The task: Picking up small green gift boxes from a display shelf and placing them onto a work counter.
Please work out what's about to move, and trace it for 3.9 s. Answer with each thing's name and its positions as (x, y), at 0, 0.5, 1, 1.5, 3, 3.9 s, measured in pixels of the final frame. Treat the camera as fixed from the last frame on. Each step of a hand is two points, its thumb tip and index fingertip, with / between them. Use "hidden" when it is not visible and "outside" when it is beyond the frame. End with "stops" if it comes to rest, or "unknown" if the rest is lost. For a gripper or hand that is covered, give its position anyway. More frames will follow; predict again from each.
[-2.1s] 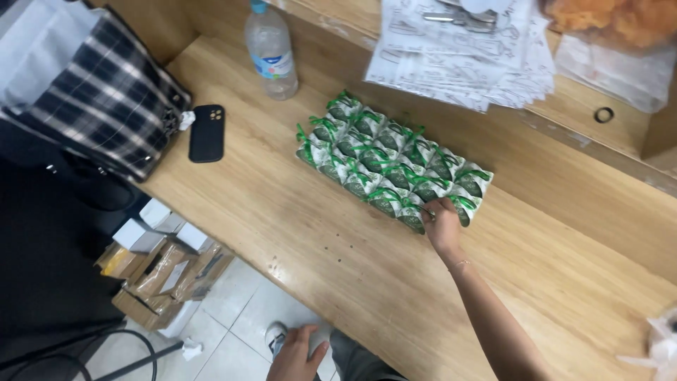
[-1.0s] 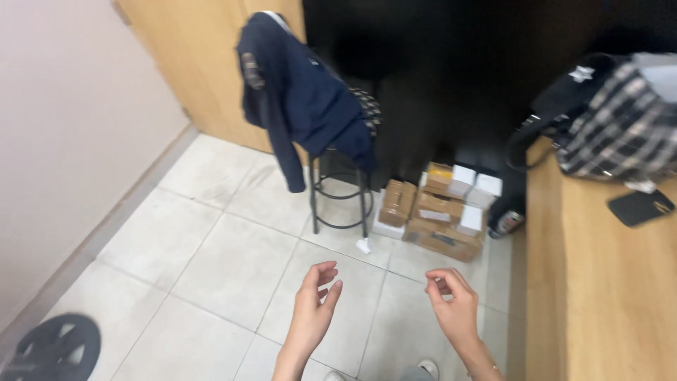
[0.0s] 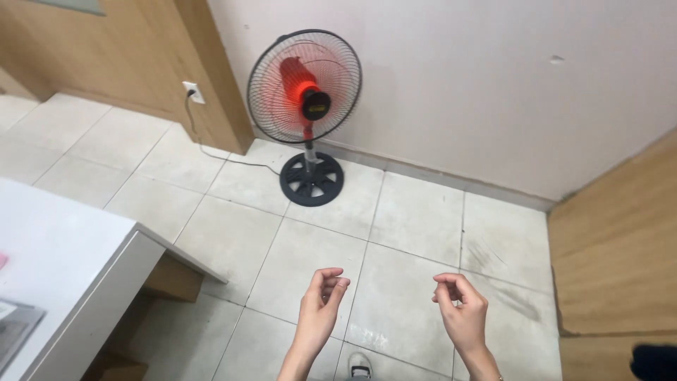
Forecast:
left hand: (344, 281)/(342, 273) (252, 232)/(254, 230) (156, 160)/(157, 159) (87, 105)/(82, 110) outside outside
right hand: (440, 283)/(436, 279) (315, 207)/(307, 209) (185, 141)/(186, 139) (115, 84)/(113, 86) outside outside

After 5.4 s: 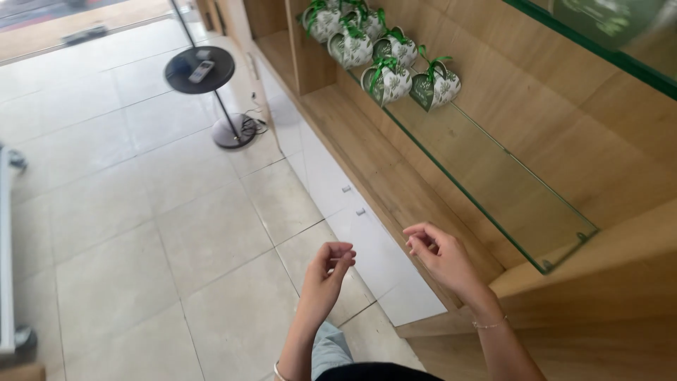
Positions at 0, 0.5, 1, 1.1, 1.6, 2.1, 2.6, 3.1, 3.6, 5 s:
small green gift box with ribbon: (386, 81) (386, 81) (390, 84) (392, 84) (381, 117) (387, 130) (423, 203) outside outside hidden
left hand: (349, 255)/(351, 247) (344, 118)/(347, 103) (373, 107)/(379, 90) (372, 107)/(380, 91) (360, 115)/(374, 105) (372, 151)/(385, 120) (403, 222)/(426, 187) outside outside unknown
right hand: (411, 241)/(405, 236) (391, 107)/(410, 84) (387, 95)/(411, 67) (390, 97)/(411, 70) (399, 130)/(407, 119) (377, 143)/(425, 124) (437, 226)/(447, 223) outside outside unknown

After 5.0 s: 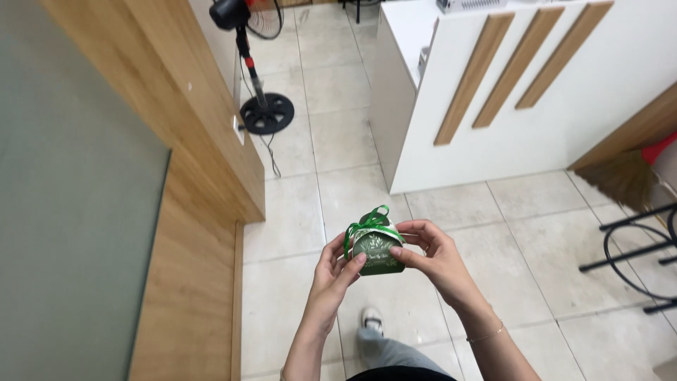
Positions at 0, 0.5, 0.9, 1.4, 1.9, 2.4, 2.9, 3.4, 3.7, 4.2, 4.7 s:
small green gift box with ribbon: (376, 247) (362, 103) (328, 27) outside outside outside outside outside outside outside outside
left hand: (360, 255)/(347, 235) (354, 138)/(344, 138) (329, 62)/(330, 71) (315, 14)/(319, 27) outside outside outside outside outside outside outside
right hand: (394, 250)/(395, 230) (378, 130)/(380, 123) (350, 62)/(358, 58) (333, 11)/(339, 14) outside outside outside outside outside outside outside

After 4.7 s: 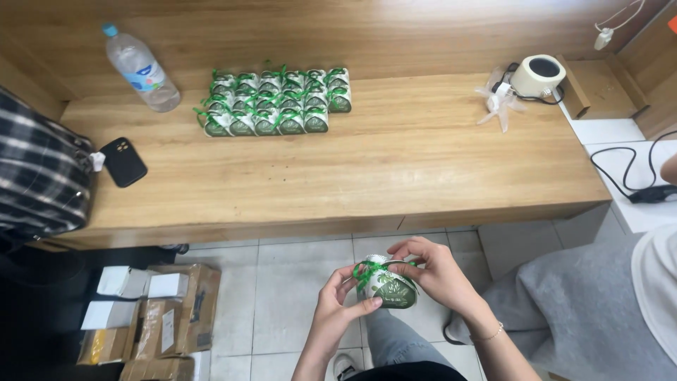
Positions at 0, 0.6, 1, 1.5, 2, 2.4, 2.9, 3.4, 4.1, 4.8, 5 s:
small green gift box with ribbon: (387, 284) (357, 121) (344, 106) (337, 106) (332, 94) (331, 112) hidden hidden hidden hidden hidden
left hand: (379, 303)/(364, 269) (361, 185)/(351, 178) (355, 189)/(349, 192) (356, 198)/(345, 202) (339, 223)/(329, 226) (293, 277)/(276, 275) outside outside outside outside outside
right hand: (392, 267)/(394, 264) (363, 130)/(363, 126) (345, 117)/(346, 114) (341, 120)/(340, 116) (328, 123)/(330, 102) (276, 215)/(265, 199) outside outside outside outside outside

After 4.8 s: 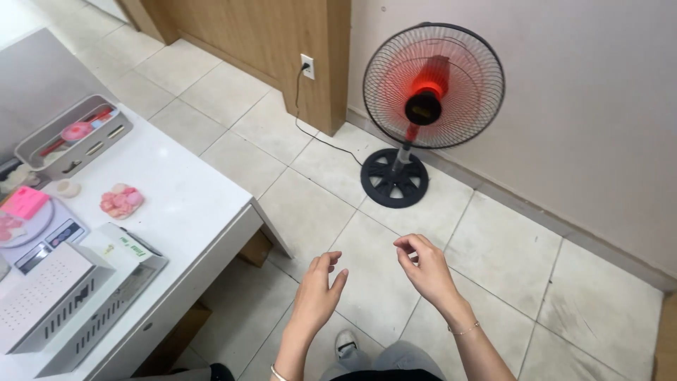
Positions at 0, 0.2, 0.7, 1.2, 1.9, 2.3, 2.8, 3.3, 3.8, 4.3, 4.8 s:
left hand: (346, 271)/(338, 255) (326, 244)/(318, 232) (293, 135)/(285, 131) (262, 89)/(250, 88) (156, 19)/(142, 20) outside outside outside outside outside outside
right hand: (399, 250)/(397, 245) (369, 217)/(367, 212) (325, 107)/(323, 106) (282, 58)/(282, 60) (172, 1)/(172, 2) outside outside outside outside outside outside

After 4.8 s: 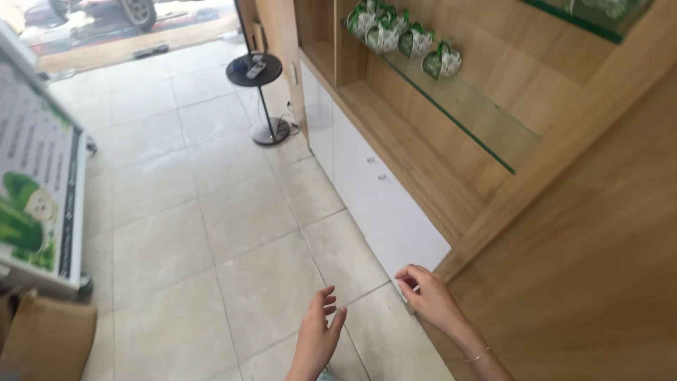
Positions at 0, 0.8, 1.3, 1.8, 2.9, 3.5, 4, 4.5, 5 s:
small green gift box with ribbon: (383, 35) (383, 35) (383, 35) (380, 30) (358, 84) (360, 96) (367, 110) (359, 159) (330, 256)
left hand: (344, 308)/(331, 289) (318, 153)/(317, 147) (329, 100)/(331, 101) (337, 52)/(346, 52) (365, 74)/(375, 89) (371, 73)/(375, 104) (362, 93)/(377, 110) (359, 139)/(370, 158) (342, 226)/(346, 253)
right hand: (400, 282)/(399, 280) (365, 119)/(378, 107) (377, 43)/(398, 24) (378, 35)/(391, 22) (344, 81)/(369, 77) (347, 100)/(373, 98) (359, 110)/(377, 117) (347, 159)/(363, 170) (311, 265)/(324, 274)

